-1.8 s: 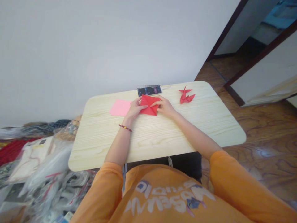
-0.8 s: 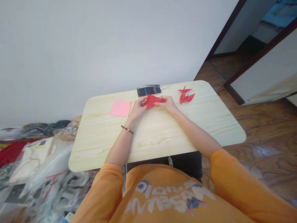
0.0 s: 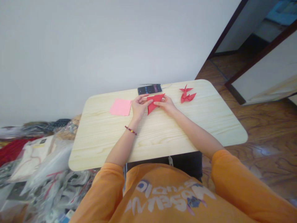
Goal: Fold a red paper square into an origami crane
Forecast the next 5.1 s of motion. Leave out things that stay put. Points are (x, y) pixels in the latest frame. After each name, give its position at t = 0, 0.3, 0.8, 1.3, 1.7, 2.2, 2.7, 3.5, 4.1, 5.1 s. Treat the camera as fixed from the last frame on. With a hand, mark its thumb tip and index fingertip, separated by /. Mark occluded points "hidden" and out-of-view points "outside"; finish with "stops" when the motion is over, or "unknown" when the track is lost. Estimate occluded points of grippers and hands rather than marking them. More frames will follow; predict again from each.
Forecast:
left hand: (153, 100)/(149, 95) (152, 99)/(148, 94) (152, 99)/(148, 94) (152, 99)/(148, 95) (151, 99)/(147, 95) (151, 99)/(147, 95) (151, 99)/(147, 95) (147, 97)/(141, 95) (149, 98)/(143, 95) (148, 100)/(144, 96)
right hand: (154, 103)/(156, 96) (154, 103)/(156, 96) (154, 104)/(156, 97) (154, 103)/(156, 96) (154, 103)/(156, 96) (154, 103)/(157, 96) (154, 103)/(156, 95) (155, 101)/(156, 95) (158, 96)/(157, 99) (163, 89)/(165, 95)

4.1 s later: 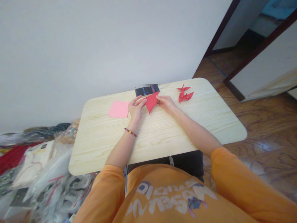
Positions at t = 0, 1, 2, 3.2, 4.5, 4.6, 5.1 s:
red origami paper being folded: (151, 102) (151, 104) (152, 102) (149, 99) (145, 96) (145, 96) (142, 95)
left hand: (147, 99)/(141, 96) (146, 101)/(142, 97) (147, 100)/(142, 97) (143, 98)/(138, 97) (139, 97)/(133, 98) stops
right hand: (155, 96)/(155, 99) (161, 89)/(163, 95) (155, 93)/(157, 102) (149, 99)/(153, 107) (146, 103)/(151, 111) (146, 104)/(150, 110) (149, 103)/(150, 107)

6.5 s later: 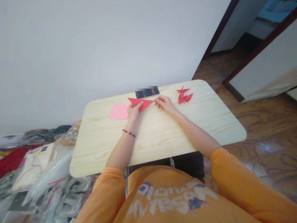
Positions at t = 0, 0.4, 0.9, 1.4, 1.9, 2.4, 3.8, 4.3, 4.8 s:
red origami paper being folded: (142, 104) (141, 104) (148, 108) (141, 106) (149, 108) (156, 103) (151, 102) stops
left hand: (143, 102)/(140, 101) (143, 102)/(140, 101) (151, 104)/(148, 105) (144, 101)/(140, 101) (146, 103)/(145, 104) (141, 108)/(141, 107) (145, 103)/(147, 100) (143, 101)/(139, 100) (143, 103)/(147, 100)
right hand: (154, 99)/(155, 102) (155, 100)/(157, 102) (151, 105)/(153, 106) (155, 100)/(158, 101) (152, 102)/(155, 102) (160, 97)/(162, 98) (155, 97)/(156, 92) (155, 102)/(155, 99) (154, 104)/(153, 102)

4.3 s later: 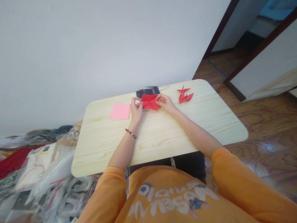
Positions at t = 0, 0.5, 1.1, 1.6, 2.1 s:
left hand: (144, 101)/(139, 100) (143, 103)/(148, 100) (149, 106)/(149, 105) (147, 109)/(152, 105) (147, 109)/(151, 105)
right hand: (155, 102)/(156, 99) (155, 104)/(153, 102) (155, 102)/(156, 99) (156, 105)/(155, 104) (156, 106)/(154, 105)

